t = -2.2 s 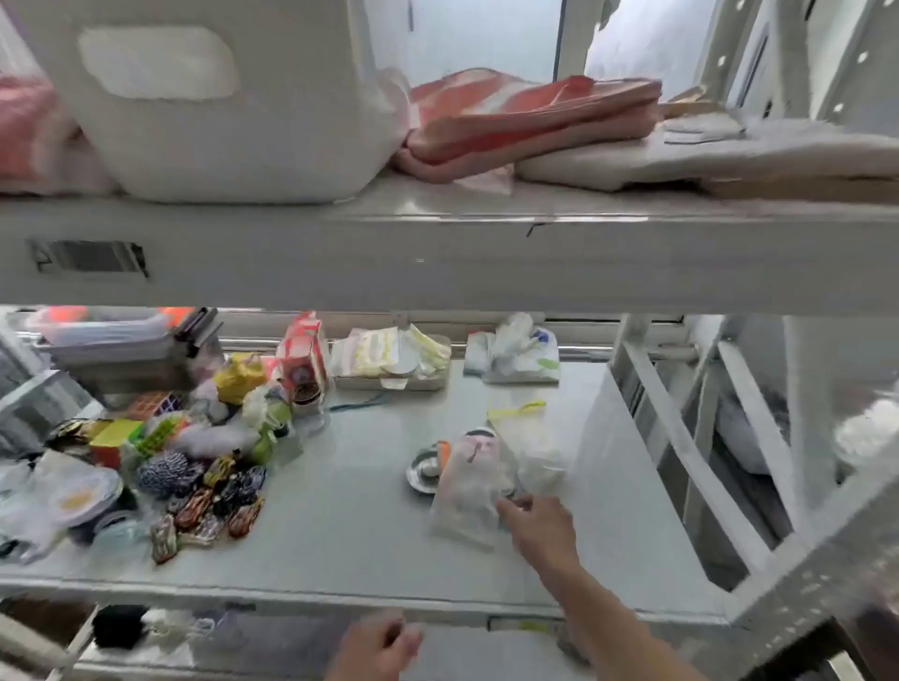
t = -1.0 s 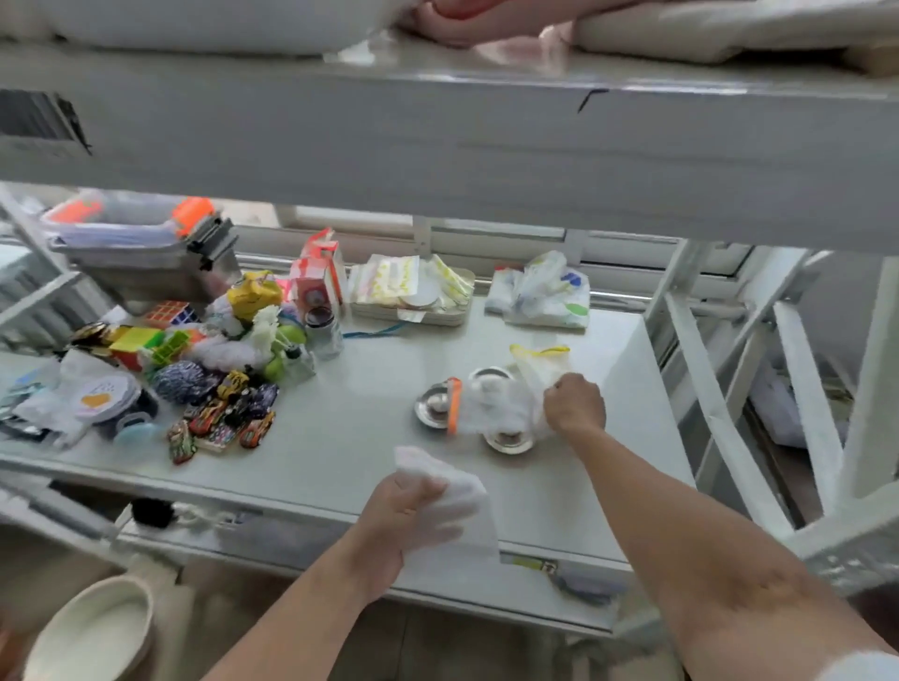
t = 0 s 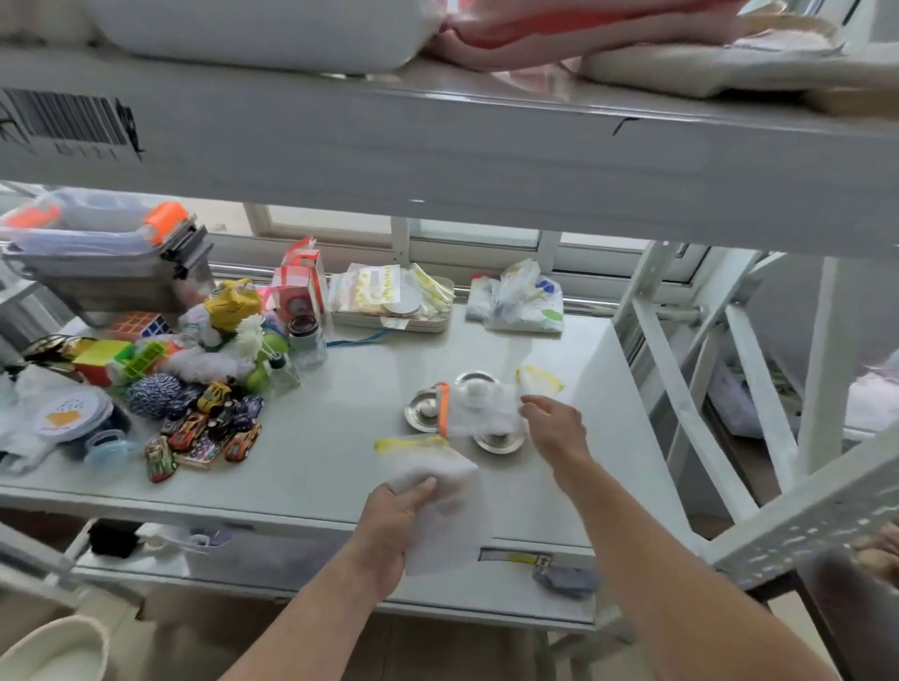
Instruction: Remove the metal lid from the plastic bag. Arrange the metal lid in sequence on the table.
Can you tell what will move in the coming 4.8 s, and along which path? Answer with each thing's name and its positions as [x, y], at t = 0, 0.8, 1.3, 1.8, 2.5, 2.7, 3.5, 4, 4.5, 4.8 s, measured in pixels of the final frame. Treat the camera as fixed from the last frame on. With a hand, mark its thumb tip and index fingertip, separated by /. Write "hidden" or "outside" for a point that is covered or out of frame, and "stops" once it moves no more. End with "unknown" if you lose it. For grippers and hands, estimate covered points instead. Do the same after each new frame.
large mesh bag with yellow trim: [433, 498] [422, 517] hidden hidden hidden hidden hidden hidden hidden hidden
small mesh bag with yellow trim: [538, 393] [427, 502] [402, 500] [394, 474] hidden hidden hidden hidden hidden hidden
mesh bag with orange trim: [479, 410] [480, 409] [444, 400] [368, 496] [401, 510] [409, 515] [380, 516] [386, 511] [359, 524] [334, 530]
large metal lid: [497, 434] [497, 434] [497, 434] [497, 434] [488, 440] [431, 457] [372, 486] [373, 480] [346, 495] [328, 491]
medium metal lid: [427, 410] [427, 410] [427, 410] [427, 410] [427, 410] [427, 410] [396, 411] [374, 483] [350, 497] [335, 494]
small metal lid: [476, 389] [476, 389] [476, 389] [476, 389] [476, 389] [476, 389] [476, 389] [476, 389] [422, 408] [335, 493]
left hand: [436, 487]/[450, 485] [402, 480]/[420, 485] [384, 478]/[402, 478] [340, 472]/[384, 466] [378, 474]/[394, 468] [376, 455]/[412, 457] [384, 475]/[393, 474] [382, 470]/[396, 470] [363, 484]/[375, 479] [300, 471]/[357, 469]
right hand: [522, 408]/[517, 403] [480, 447]/[470, 424] [458, 373]/[452, 383] [359, 533]/[360, 544] [488, 433]/[497, 438] [440, 450]/[444, 455] [387, 442]/[399, 385] [418, 404]/[439, 370] [413, 444]/[423, 391] [332, 548]/[332, 451]

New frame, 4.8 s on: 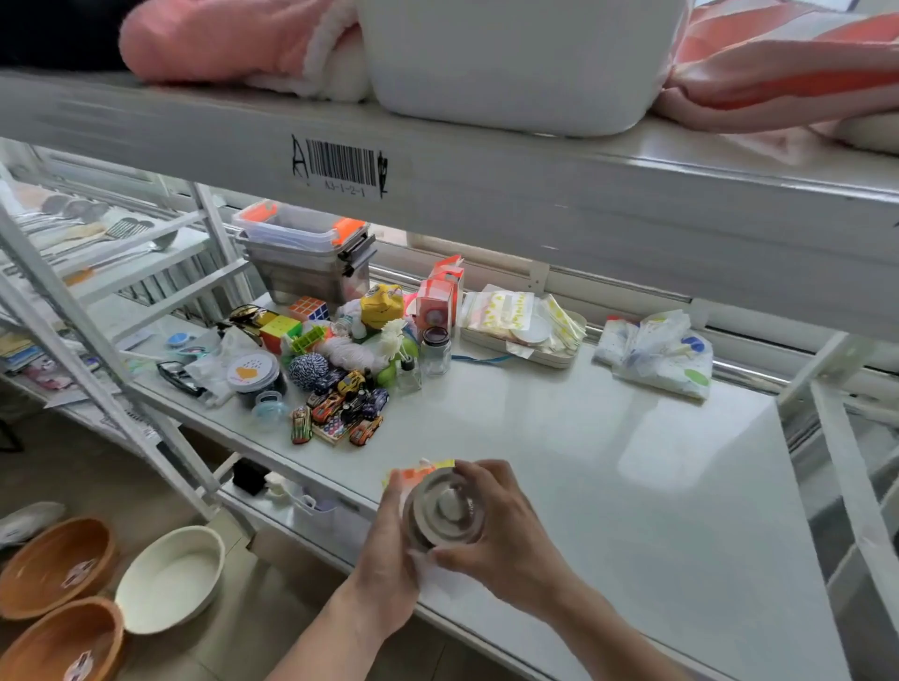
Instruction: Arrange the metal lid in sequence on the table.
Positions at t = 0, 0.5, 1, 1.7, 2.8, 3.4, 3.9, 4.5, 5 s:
mesh bag with orange trim: [433, 541] [404, 537] [400, 511] [392, 516] [414, 523] [385, 508] [401, 521] [367, 504] [361, 501]
large metal lid: [440, 504] [413, 490] [387, 475] [372, 476] hidden [370, 467] [387, 481] [452, 485] [449, 490]
medium metal lid: [440, 507] [421, 495] [402, 483] [387, 491] [427, 497] [497, 444] stops
small metal lid: [447, 508] [424, 511] [485, 434] [519, 397] stops
left hand: [415, 475]/[465, 489] [408, 490]/[434, 492] [396, 469]/[419, 470] [380, 482]/[403, 474] [412, 465]/[438, 484] [377, 481]/[391, 474] [394, 494]/[408, 485] [339, 464]/[362, 467] [340, 455]/[362, 457]
right hand: [432, 560]/[448, 465] [408, 526]/[440, 471] [494, 436]/[496, 433] [525, 418]/[539, 411] [447, 497]/[444, 498] [509, 465]/[513, 465] [452, 472]/[451, 483] [490, 515]/[490, 513] [490, 510]/[500, 515]

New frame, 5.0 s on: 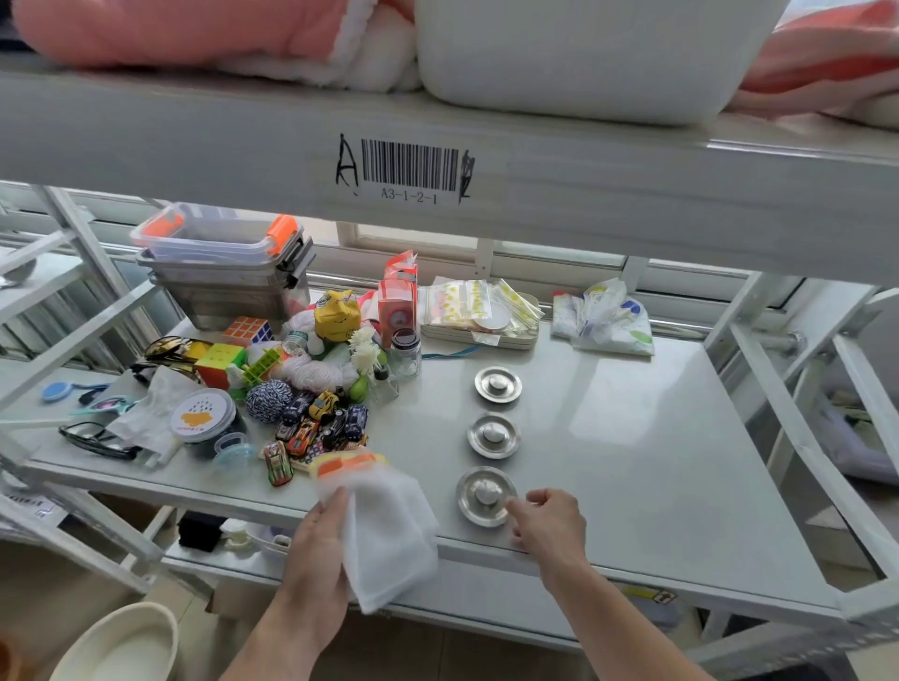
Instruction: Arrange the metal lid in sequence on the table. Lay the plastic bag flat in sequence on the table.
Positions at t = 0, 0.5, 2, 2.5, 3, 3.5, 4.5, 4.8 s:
large mesh bag with yellow trim: hidden hidden hidden hidden [510, 529] [538, 526] [570, 530] [569, 548]
small mesh bag with yellow trim: hidden hidden [466, 557] [493, 539] [567, 521] [669, 399] [654, 412] [654, 412]
mesh bag with orange trim: [382, 531] [505, 561] [568, 401] stops
left hand: [350, 488]/[372, 484] [482, 503]/[506, 498] [450, 534]/[466, 525] [491, 524]/[497, 514] [522, 490]/[536, 495] [504, 490]/[525, 490] [554, 493]/[559, 493] [557, 498]/[567, 510]
right hand: [510, 503]/[519, 506] [528, 525]/[562, 502] [594, 413]/[594, 383] [576, 414]/[581, 417] [588, 523]/[583, 518] [686, 393]/[683, 386] [637, 453]/[632, 470] [595, 533]/[582, 539]

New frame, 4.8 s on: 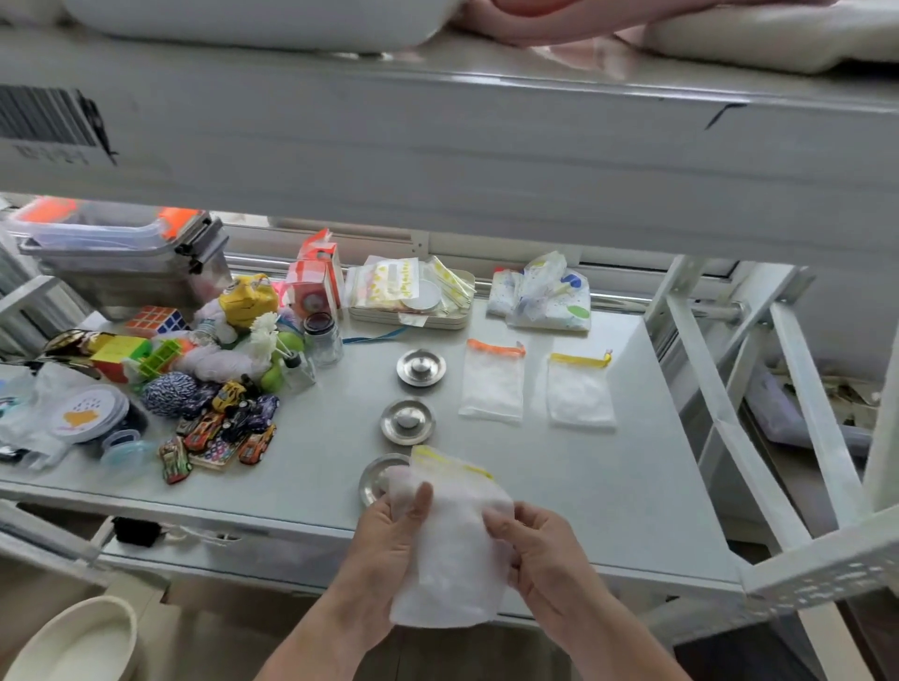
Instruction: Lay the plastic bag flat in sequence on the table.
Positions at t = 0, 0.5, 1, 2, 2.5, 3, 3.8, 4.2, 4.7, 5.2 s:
mesh bag with pink trim: [402, 491] [389, 557] [379, 567] [575, 529] [600, 503] stops
large mesh bag with yellow trim: [454, 538] [516, 469] [490, 489] stops
left hand: [435, 488]/[454, 499] [362, 493]/[397, 501] [358, 501]/[392, 509] [564, 512]/[566, 504] [567, 501]/[553, 459] [585, 512]/[572, 485] [505, 414]/[506, 395] [502, 422]/[506, 397] [522, 538]/[509, 503] [527, 505]/[519, 457]
right hand: [478, 522]/[471, 527] [534, 442]/[525, 443] [524, 497]/[529, 482] [602, 515]/[596, 492] [632, 500]/[642, 476] [639, 519]/[644, 488] [581, 427]/[580, 402] [588, 441]/[590, 406] [572, 556]/[575, 508] [570, 545]/[582, 492]

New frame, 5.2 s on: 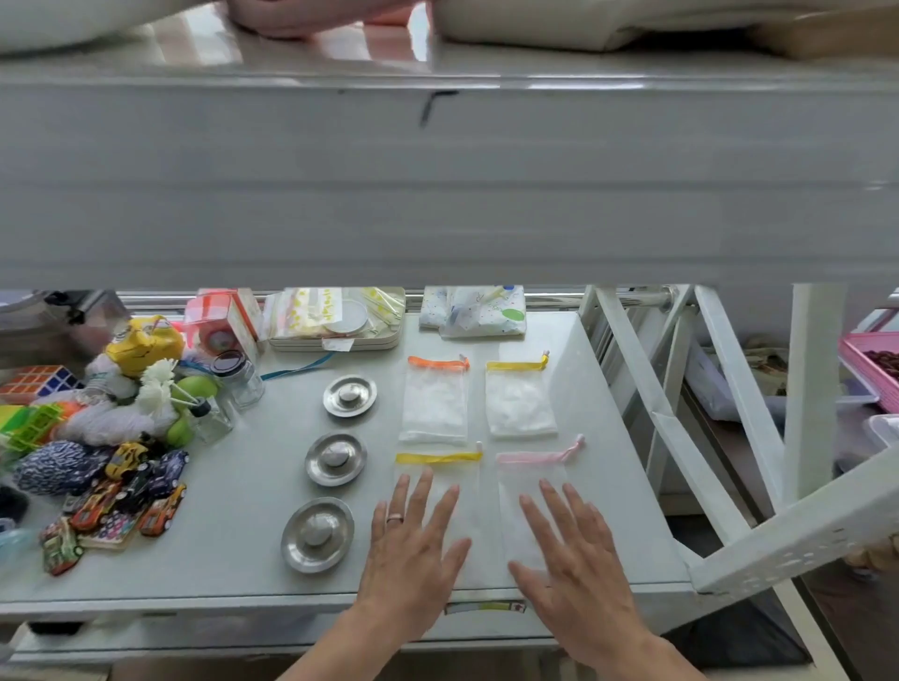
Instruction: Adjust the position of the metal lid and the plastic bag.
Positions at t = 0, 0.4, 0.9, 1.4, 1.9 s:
large metal lid: [317, 535] [317, 535] [325, 530] [334, 521] [346, 518]
medium metal lid: [334, 459] [334, 459] [340, 455] [349, 446] [350, 447]
left hand: [464, 536]/[456, 482] [342, 448]/[352, 397] [339, 451]/[362, 401] [351, 444]/[375, 395] [354, 445]/[375, 394]
right hand: [515, 571]/[524, 509] [278, 652]/[303, 571] [263, 630]/[306, 572] [273, 623]/[314, 562] [286, 612]/[328, 554]

